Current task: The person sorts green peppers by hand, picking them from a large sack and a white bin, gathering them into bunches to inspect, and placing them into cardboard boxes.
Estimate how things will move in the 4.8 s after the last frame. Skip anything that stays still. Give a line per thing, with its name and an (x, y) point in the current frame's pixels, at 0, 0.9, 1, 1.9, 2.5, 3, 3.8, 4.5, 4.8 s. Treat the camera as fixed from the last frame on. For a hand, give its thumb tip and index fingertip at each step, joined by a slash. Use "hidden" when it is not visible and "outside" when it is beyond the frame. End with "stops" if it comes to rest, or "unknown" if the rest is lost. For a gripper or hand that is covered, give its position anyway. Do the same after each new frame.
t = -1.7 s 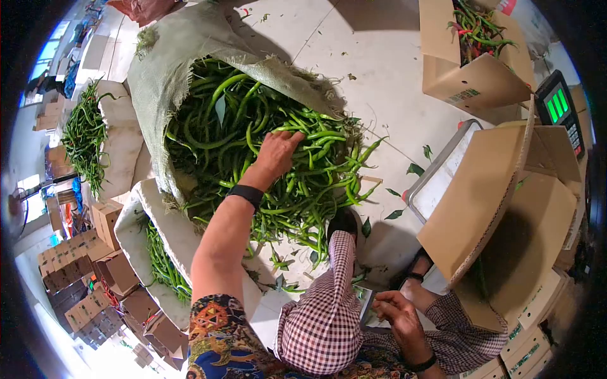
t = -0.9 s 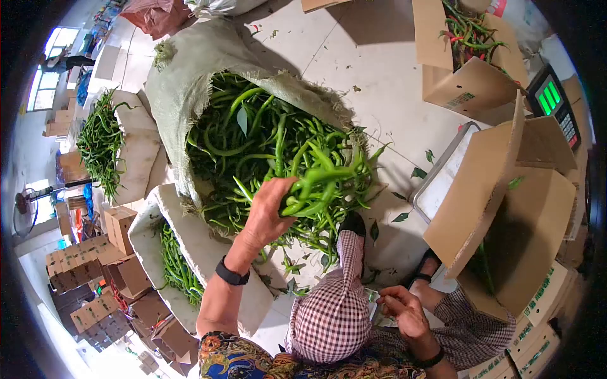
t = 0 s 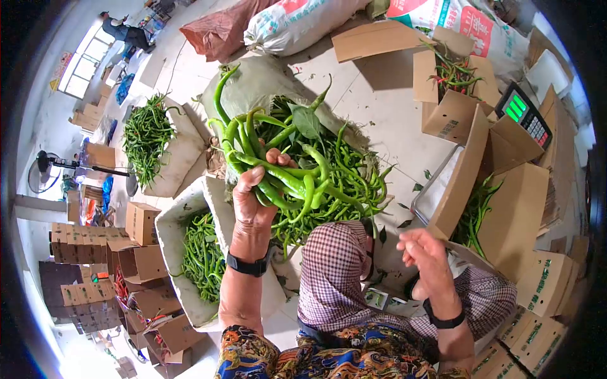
bunch of green peppers: (280, 169) (323, 219) (332, 220) (365, 256) (345, 241) (349, 244) (333, 224) (358, 233) (362, 238)
curved green pepper: hidden hidden hidden (409, 279) (437, 262) (499, 246) hidden hidden hidden
hook-shaped green pepper: hidden hidden hidden hidden hidden (402, 269) (434, 311) (514, 268) (500, 223)
left hand: (258, 171)/(261, 140) (306, 226)/(319, 182) (322, 228)/(333, 190) (350, 258)/(360, 221) (337, 247)/(341, 217) (347, 251)/(355, 225) (311, 221)/(324, 194) (343, 236)/(357, 206) (346, 239)/(365, 207)
right hand: (410, 243)/(402, 238) (407, 242)/(401, 236) (408, 237)/(409, 231) (387, 296)/(398, 272) (434, 277)/(427, 275) (503, 275)/(516, 260) (446, 278)/(436, 267) (543, 247)/(540, 223) (497, 244)/(505, 225)

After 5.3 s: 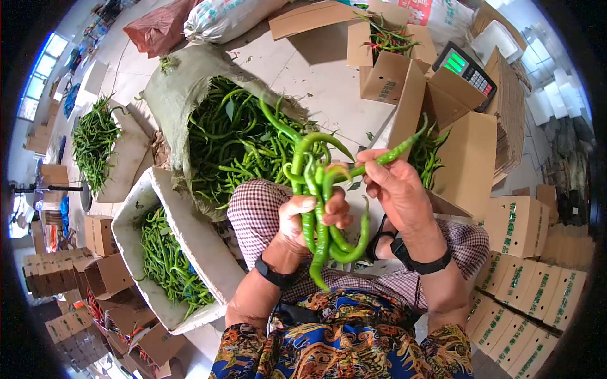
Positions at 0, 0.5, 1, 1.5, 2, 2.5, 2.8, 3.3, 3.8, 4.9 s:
bunch of green peppers: (319, 201) (315, 187) (319, 191) (322, 186) (308, 176) (280, 177) (285, 170) (338, 177) (283, 169) (321, 166)
long straight green pepper: (387, 157) (416, 158) (432, 152) hidden hidden hidden hidden hidden hidden hidden
small bunch of curled green peppers: hidden hidden hidden (355, 203) (349, 171) (370, 173) (381, 184) (381, 163) (421, 179) hidden
left hand: (308, 200)/(342, 165) (306, 183)/(322, 155) (312, 186)/(333, 171) (339, 190)/(345, 176) (336, 180)/(341, 168) (310, 178)/(313, 164) (325, 180)/(326, 172) (360, 198)/(358, 185) (314, 182)/(311, 167) (362, 191)/(359, 179)
right hand: (373, 163)/(361, 158) (423, 164)/(418, 150) (469, 166)/(466, 149) (347, 207)/(346, 190) (343, 184)/(335, 173) (374, 169)/(366, 155) (384, 172)/(373, 153) (378, 167)/(376, 146) (435, 167)/(425, 138) (381, 160)/(377, 156)

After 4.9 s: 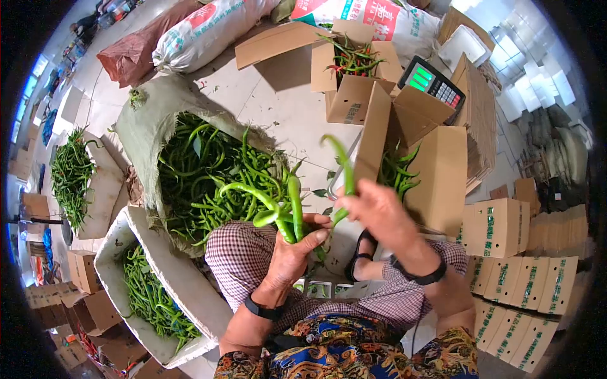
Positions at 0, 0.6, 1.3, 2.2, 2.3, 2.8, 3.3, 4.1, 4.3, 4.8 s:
bunch of green peppers: (285, 210) (305, 213) (288, 235) (294, 248) (292, 240) (306, 232) (359, 235) (406, 169) (379, 182) hidden
left hand: (326, 232)/(323, 219) (331, 240)/(334, 226) (318, 241)/(330, 237) (295, 243)/(319, 249) (293, 233)/(311, 236) (315, 263)/(312, 244) (356, 280)/(353, 269) (225, 255)/(227, 249) (228, 263)/(230, 261) (216, 237)/(206, 218)
right hand: (343, 201)/(339, 196) (315, 228)/(314, 217) (377, 221)/(371, 216) (384, 228)/(380, 218) (356, 258)/(349, 242) (355, 254)/(350, 238) (357, 259)/(351, 237) (417, 190)/(425, 165) (403, 218)/(401, 199) (331, 272)/(329, 264)

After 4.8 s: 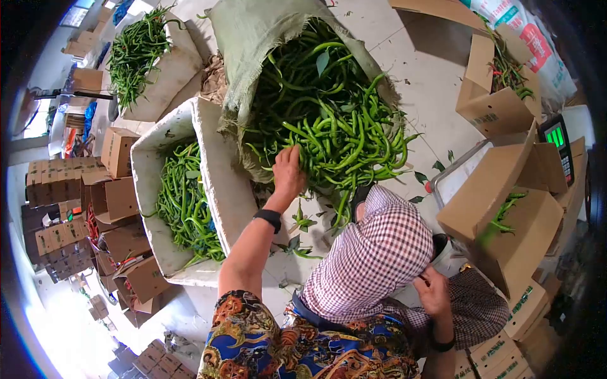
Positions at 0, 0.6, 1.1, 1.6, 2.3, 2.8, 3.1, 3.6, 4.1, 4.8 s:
bunch of green peppers: hidden (301, 142) (307, 125) (285, 109) (402, 280) (392, 305) (378, 301) (367, 267) (370, 269) (356, 257)
wavy green pepper: hidden hidden hidden hidden (467, 199) (466, 273) (503, 225) (505, 252) (528, 232) hidden
left hand: (298, 173)/(298, 147) (304, 159)/(311, 138) (309, 149)/(303, 137) (271, 102)/(282, 93) (351, 333)/(399, 237) (377, 318)/(412, 277) (357, 317)/(398, 279) (337, 275)/(374, 239) (343, 283)/(378, 240) (354, 288)/(379, 233)
right hand: (415, 278)/(416, 268) (415, 293)/(415, 281) (398, 300)/(400, 284) (409, 322)/(411, 302) (484, 289)/(475, 275) (470, 281)/(449, 249) (510, 237)/(498, 219) (512, 281)/(503, 242) (532, 261)/(541, 240) (365, 292)/(384, 263)

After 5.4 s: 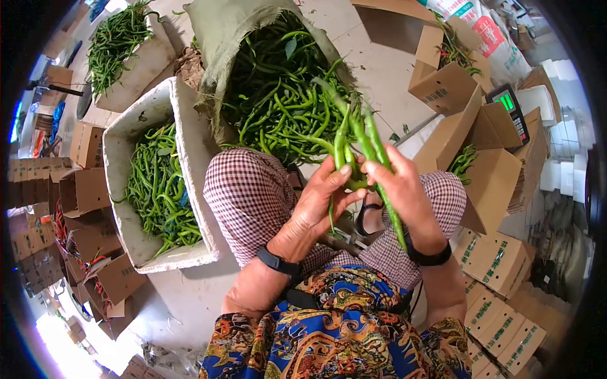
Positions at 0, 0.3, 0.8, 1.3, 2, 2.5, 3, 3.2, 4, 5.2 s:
bunch of green peppers: (343, 156) (336, 161) (317, 154) (327, 154) (347, 167) (360, 167) (428, 147) (426, 156) (424, 165) (532, 164)
small bunch of long green peppers: (377, 161) (417, 150) (461, 151) (511, 152) (488, 164) hidden hidden hidden hidden hidden
left hand: (347, 167)/(353, 153) (334, 165)/(340, 152) (305, 160)/(319, 145) (318, 161)/(330, 145) (339, 160)/(357, 152) (320, 153)/(368, 153) (325, 160)/(331, 145) (350, 173)/(357, 157) (386, 208)/(390, 187) (375, 186)/(376, 176)
right hand: (370, 164)/(363, 151) (425, 141)/(403, 128) (477, 136)/(461, 116) (522, 147)/(522, 133) (408, 209)/(413, 170) (361, 197)/(368, 162) (439, 145)/(413, 125) (437, 153)/(408, 133) (437, 173)/(421, 122) (533, 161)/(529, 139)

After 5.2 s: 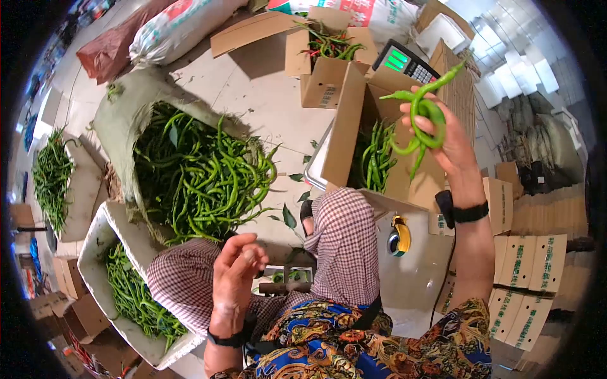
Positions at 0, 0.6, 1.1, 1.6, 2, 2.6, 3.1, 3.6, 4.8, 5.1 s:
bunch of green peppers: (425, 118) (373, 144) hidden hidden hidden hidden hidden hidden hidden hidden
bunch of green peppers: hidden hidden hidden hidden (183, 180) (184, 182) (150, 182) (97, 178) (222, 243) (210, 243)
pair of long green peppers: hidden hidden hidden hidden hidden hidden hidden hidden (249, 229) (288, 223)
left hand: (249, 249)/(252, 237) (132, 240)/(134, 229) (185, 226)/(178, 212) (186, 196)/(173, 181) (187, 188)/(184, 175) (189, 199)/(184, 182) (157, 190)/(148, 177) (108, 180)/(113, 172) (232, 254)/(218, 232) (216, 251)/(211, 234)
right hand: (420, 118)/(411, 92) (399, 122)/(392, 114) (259, 250)/(251, 249) (249, 239)/(245, 241) (240, 237)/(239, 240) (240, 241)/(239, 244) (238, 240)/(236, 243) (243, 236)/(239, 235) (234, 284)/(244, 258) (288, 231)/(278, 225)

